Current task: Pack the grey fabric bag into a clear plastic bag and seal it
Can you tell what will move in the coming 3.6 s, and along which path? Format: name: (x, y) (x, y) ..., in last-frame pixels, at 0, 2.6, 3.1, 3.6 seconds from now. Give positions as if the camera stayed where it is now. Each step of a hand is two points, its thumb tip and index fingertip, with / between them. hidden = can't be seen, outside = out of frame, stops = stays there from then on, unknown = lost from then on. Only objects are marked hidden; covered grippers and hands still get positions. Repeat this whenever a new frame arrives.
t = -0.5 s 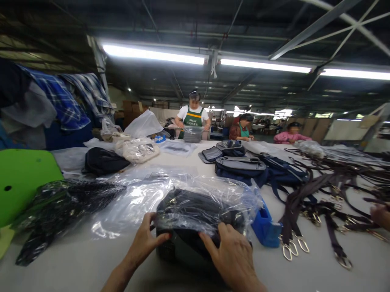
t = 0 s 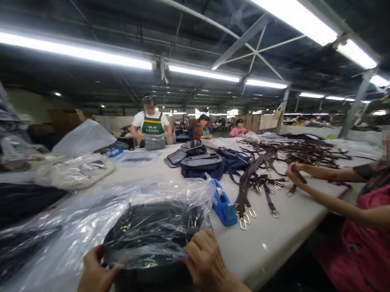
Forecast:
dark grey fabric bag: (155, 247) (171, 229) (169, 234) (172, 232)
clear plastic bag: (160, 219) (175, 215) (173, 218) (175, 219)
right hand: (186, 252)/(189, 256) (218, 212)/(222, 217) (222, 214)/(222, 219) (217, 210)/(218, 217)

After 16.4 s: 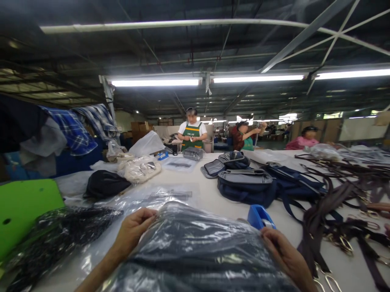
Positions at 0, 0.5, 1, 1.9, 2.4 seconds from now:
dark grey fabric bag: (204, 261) (199, 290) outside (193, 256) (203, 248)
clear plastic bag: (204, 250) outside outside (193, 253) (203, 246)
left hand: (157, 217)/(151, 226) (143, 262)/(145, 258) (145, 249)/(150, 257) (155, 247)/(156, 244) (181, 256)/(180, 251)
right hand: (264, 241)/(260, 241) (262, 276)/(255, 263) (254, 261)/(243, 248) (227, 234)/(229, 246) (225, 228)/(231, 243)

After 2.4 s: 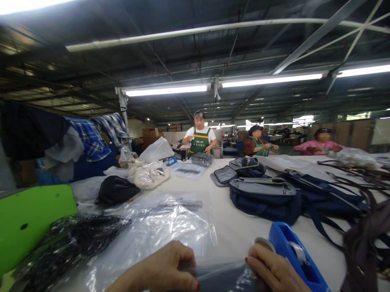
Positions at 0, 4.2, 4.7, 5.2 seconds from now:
dark grey fabric bag: (219, 281) (227, 264) (212, 267) (212, 273)
clear plastic bag: (219, 277) (227, 255) (213, 259) (212, 261)
left hand: (193, 290)/(191, 281) (194, 279)/(201, 259) (170, 255)/(173, 260) (167, 251)/(158, 259)
right hand: (246, 255)/(255, 275) (258, 238)/(264, 251) unknown

